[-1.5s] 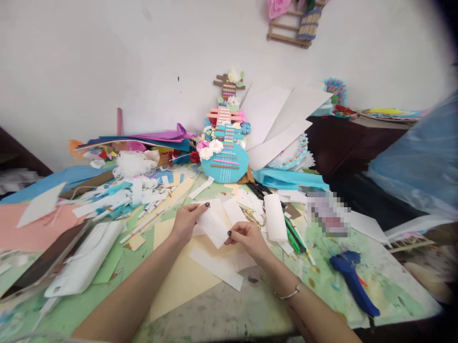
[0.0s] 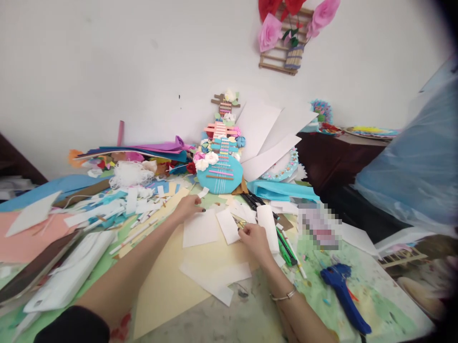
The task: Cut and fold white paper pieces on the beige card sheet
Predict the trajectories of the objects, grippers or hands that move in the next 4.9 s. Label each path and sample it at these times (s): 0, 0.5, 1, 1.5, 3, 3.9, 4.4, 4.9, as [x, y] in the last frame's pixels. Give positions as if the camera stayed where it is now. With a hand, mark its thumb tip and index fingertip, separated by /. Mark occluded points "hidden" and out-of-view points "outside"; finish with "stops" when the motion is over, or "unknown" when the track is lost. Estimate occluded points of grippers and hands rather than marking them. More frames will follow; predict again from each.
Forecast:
folded white paper piece: [228, 226] [224, 217] stops
white paper sheet: [201, 229] [196, 229] [206, 221] [207, 230] [206, 234] [204, 244] [211, 257] [215, 242]
left hand: [204, 208]/[202, 204] [197, 214]/[196, 209] [199, 218]/[202, 212] [200, 229]/[203, 233] [198, 229]/[200, 228] [204, 236]/[204, 228] [213, 243]/[216, 228] [220, 250]/[218, 244]

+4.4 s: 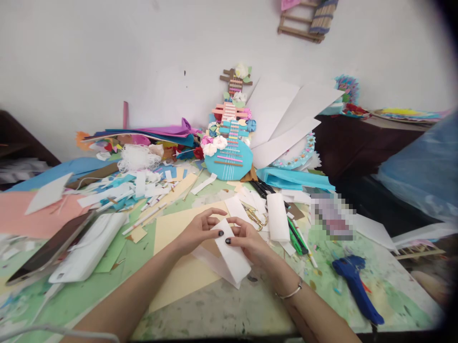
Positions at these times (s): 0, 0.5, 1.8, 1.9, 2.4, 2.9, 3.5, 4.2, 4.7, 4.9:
white paper sheet: [232, 250] [233, 237] [228, 231] [229, 231] [233, 236] [235, 239] [232, 236] [228, 229] stops
left hand: [224, 230]/[227, 215] [231, 237]/[229, 230] [225, 226]/[225, 231] [226, 229]/[226, 233] [230, 232]/[229, 239] [231, 237]/[230, 242] [228, 233]/[228, 239] [223, 224]/[225, 228] [221, 222]/[223, 223] [221, 221]/[223, 223]
right hand: [228, 241]/[226, 222] [235, 226]/[238, 214] [237, 225]/[238, 216] [236, 227]/[232, 221] [239, 221]/[235, 223] [243, 218]/[241, 215] [240, 221]/[238, 220] [233, 227]/[234, 226] [235, 224]/[238, 230] [234, 225]/[236, 230]

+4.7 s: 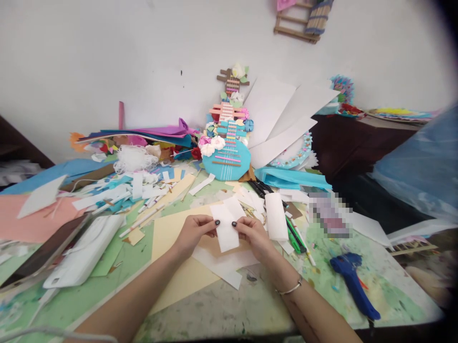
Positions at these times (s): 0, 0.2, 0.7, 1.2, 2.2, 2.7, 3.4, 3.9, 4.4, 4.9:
white paper sheet: [225, 228] [225, 227] [222, 226] [221, 224] [221, 249] [221, 257] [220, 260] [212, 252] [214, 249] [235, 217]
left hand: [220, 222]/[222, 224] [219, 222]/[221, 223] [217, 220]/[220, 221] [216, 219]/[217, 219] [212, 221]/[221, 226] [218, 241]/[218, 239] [218, 241]/[217, 238] [211, 233]/[210, 229] [206, 230]/[205, 225] [231, 200]/[231, 197]
right hand: [233, 224]/[236, 230] [233, 225]/[234, 230] [229, 230]/[229, 237] [229, 231]/[228, 233] [229, 253]/[224, 245] [229, 256]/[226, 255] [225, 255]/[223, 255] [227, 249]/[229, 253] [236, 254]/[237, 255] [248, 230]/[249, 234]

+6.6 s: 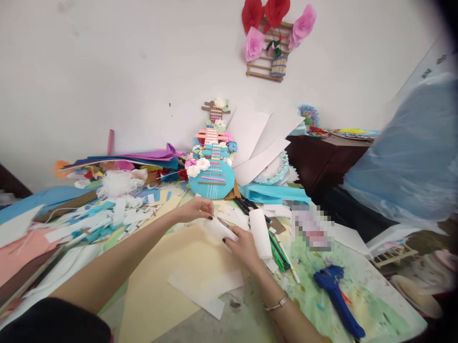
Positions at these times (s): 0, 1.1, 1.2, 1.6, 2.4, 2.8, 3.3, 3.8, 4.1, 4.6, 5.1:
stack of folded white paper: [220, 232] [204, 241] [205, 242] stops
left hand: [213, 218]/[212, 217] [195, 245]/[196, 231] [195, 245]/[197, 232] [194, 244]/[197, 235] [193, 245]/[197, 236] [194, 245]/[197, 236] [193, 245]/[196, 236] [195, 245]/[197, 237] [195, 244]/[197, 236] [196, 244]/[198, 239] [193, 242]/[194, 239]
right hand: [226, 239]/[224, 234] [217, 247]/[217, 230] [217, 247]/[217, 230] [219, 245]/[216, 234] [223, 243]/[228, 238] stops

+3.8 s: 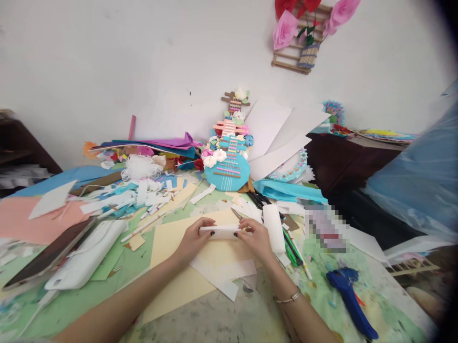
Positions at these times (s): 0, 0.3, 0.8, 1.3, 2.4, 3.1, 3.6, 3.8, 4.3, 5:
left hand: [212, 231]/[214, 224] [213, 231]/[214, 224] [213, 231]/[215, 226] [210, 229]/[212, 226] [208, 229]/[209, 228] [209, 230]/[209, 229] [209, 229]/[210, 229] [209, 229]/[209, 230] [217, 241]/[222, 235] [217, 241]/[218, 247]
right hand: [238, 231]/[239, 230] [240, 231]/[239, 229] [241, 231]/[242, 225] [240, 231]/[236, 229] [241, 232]/[237, 229] [241, 233]/[237, 230] [243, 231]/[239, 230] [243, 228]/[241, 227] [220, 230]/[217, 231] [215, 232]/[212, 229]

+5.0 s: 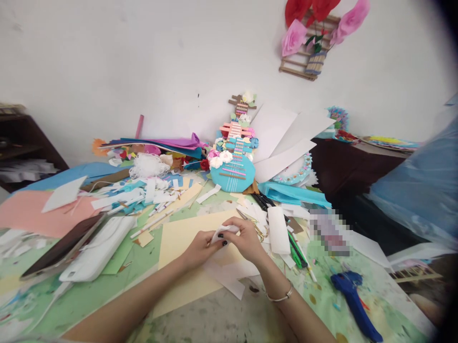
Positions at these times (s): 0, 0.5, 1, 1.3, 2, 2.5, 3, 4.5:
stack of folded white paper: [224, 233] [225, 222] [215, 252] [222, 249] [219, 251] [220, 253] [210, 246] [208, 239]
gold-handled scissors: [250, 221] [250, 221] [250, 221] [250, 221] [250, 221] [250, 221] [249, 220] [242, 236]
left hand: [225, 239]/[225, 246] [213, 230]/[218, 220] [224, 246]/[229, 224] [231, 248]/[234, 245] [227, 244]/[233, 241] [231, 244]/[235, 241] [223, 235]/[226, 235] [222, 235]/[224, 237]
right hand: [224, 231]/[221, 228] [226, 227]/[228, 230] [229, 239]/[227, 242] [231, 234]/[231, 233] [232, 236]/[231, 231] [232, 237]/[231, 228] [256, 227]/[255, 225] [227, 262]/[236, 248]

